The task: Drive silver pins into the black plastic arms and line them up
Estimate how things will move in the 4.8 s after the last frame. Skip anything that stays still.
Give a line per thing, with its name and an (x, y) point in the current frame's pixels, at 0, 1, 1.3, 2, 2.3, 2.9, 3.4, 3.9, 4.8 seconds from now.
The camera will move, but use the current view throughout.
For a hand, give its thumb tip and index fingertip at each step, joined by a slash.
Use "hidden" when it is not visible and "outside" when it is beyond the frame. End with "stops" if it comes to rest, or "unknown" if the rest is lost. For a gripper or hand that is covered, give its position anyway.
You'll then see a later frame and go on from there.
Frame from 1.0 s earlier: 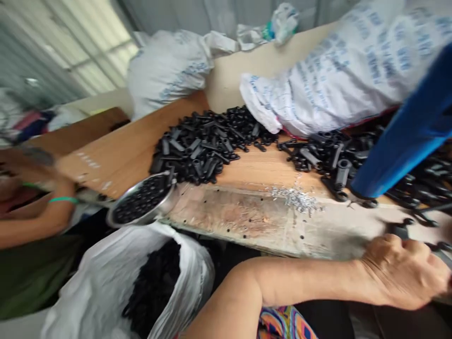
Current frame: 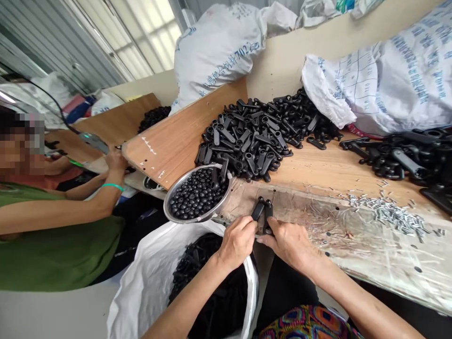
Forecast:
black plastic arm: hidden hidden hidden (305, 226) (304, 222) (302, 217) (302, 217) (302, 217) (287, 209)
black plastic arm: hidden outside outside outside (431, 251) (436, 258) (310, 217) (326, 223) (295, 212)
black plastic arm: hidden outside outside (425, 313) outside (364, 330) (348, 321) (373, 291) (329, 235)
left hand: (253, 228)/(259, 226) outside unknown
right hand: (266, 234)/(271, 229) outside outside unknown

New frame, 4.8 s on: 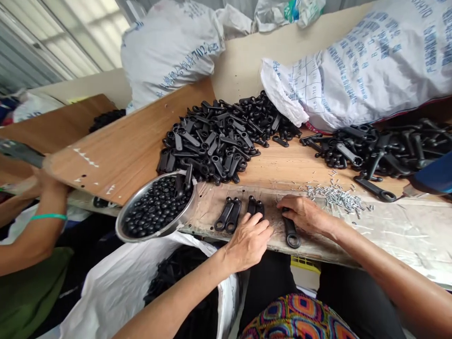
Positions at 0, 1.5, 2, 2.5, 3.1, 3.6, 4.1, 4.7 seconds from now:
black plastic arm: (251, 209) hidden (246, 218) stops
black plastic arm: (260, 210) hidden (256, 220) stops
black plastic arm: (290, 227) hidden (268, 221) stops
black plastic arm: hidden outside hidden hidden (276, 215) hidden hidden (284, 214)
black plastic arm: hidden hidden hidden hidden hidden hidden (345, 158) (324, 235)
black plastic arm: hidden hidden hidden hidden hidden hidden (425, 204) (349, 224)
left hand: (268, 238)/(270, 235) (349, 220)/(353, 222) (333, 289)/(327, 282) (270, 276)/(274, 274) (279, 245)/(290, 241) unknown
right hand: (288, 213)/(279, 211) outside unknown

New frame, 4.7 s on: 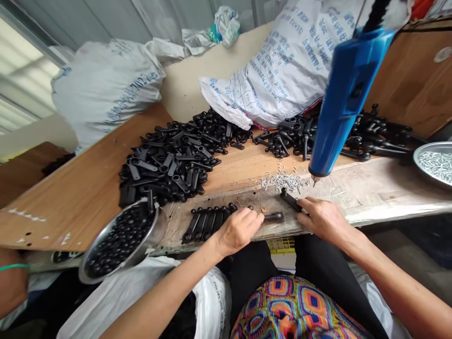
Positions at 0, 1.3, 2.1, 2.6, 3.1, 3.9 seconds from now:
black plastic arm: (268, 218) (251, 216) (240, 211) (238, 214) (234, 216) (236, 218)
black plastic arm: (292, 202) (261, 215) (252, 209) (247, 206) (245, 206) (243, 210)
black plastic arm: hidden hidden hidden hidden (347, 217) (252, 209)
left hand: (256, 223)/(263, 217) (236, 234)/(244, 236) (279, 228)/(278, 211) (279, 231)/(282, 211) (281, 239)/(278, 208) (269, 227)/(275, 224)
right hand: (304, 213)/(300, 210) (301, 230)/(292, 223) unknown

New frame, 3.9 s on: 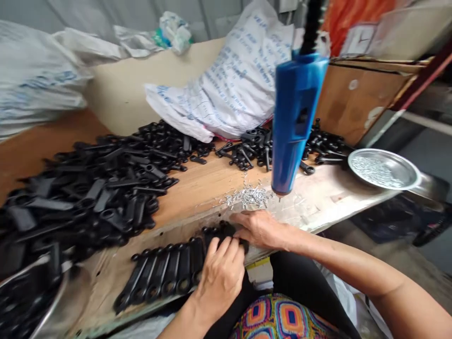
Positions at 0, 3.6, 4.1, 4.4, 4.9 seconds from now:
black plastic arm: (208, 240) (219, 248) stops
left hand: (240, 257)/(246, 250) (155, 284)/(153, 265) (207, 291)/(198, 259) (211, 288)/(197, 253) (271, 255)/(262, 228)

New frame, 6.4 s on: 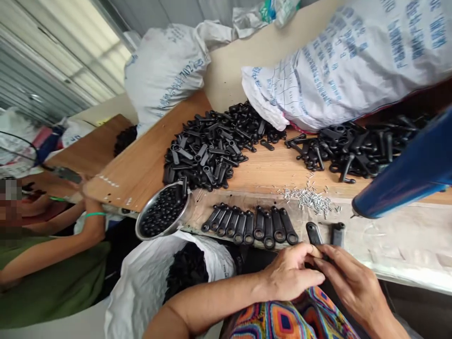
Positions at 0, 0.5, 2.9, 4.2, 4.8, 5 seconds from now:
black plastic arm: (268, 229) (264, 215) (268, 225) stops
black plastic arm: (278, 224) (274, 215) (278, 223) stops
black plastic arm: (314, 235) (299, 225) (302, 231) stops
left hand: (322, 280)/(322, 265) (278, 246)/(287, 238) (335, 311)/(324, 301) (324, 292)/(318, 292) (328, 298)/(315, 292) (327, 295)/(316, 290)
right hand: (320, 262)/(313, 250) (299, 236)/(298, 231) (316, 183)/(312, 188) (340, 218)/(338, 222) (340, 222)/(341, 229) (338, 220)/(339, 227)

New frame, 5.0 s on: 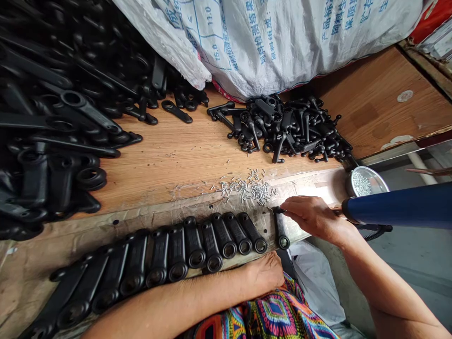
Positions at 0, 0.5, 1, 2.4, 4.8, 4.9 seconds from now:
black plastic arm: (281, 228) (284, 220) (295, 217) (290, 207) (291, 215) (291, 215)
left hand: (273, 270)/(266, 274) (276, 271)/(269, 268) (278, 273)/(269, 265) unknown
right hand: (285, 212)/(284, 216) (287, 207)/(283, 203) (306, 196)/(309, 201) (264, 233)/(253, 228) (294, 198)/(288, 205) (292, 199)/(287, 205)

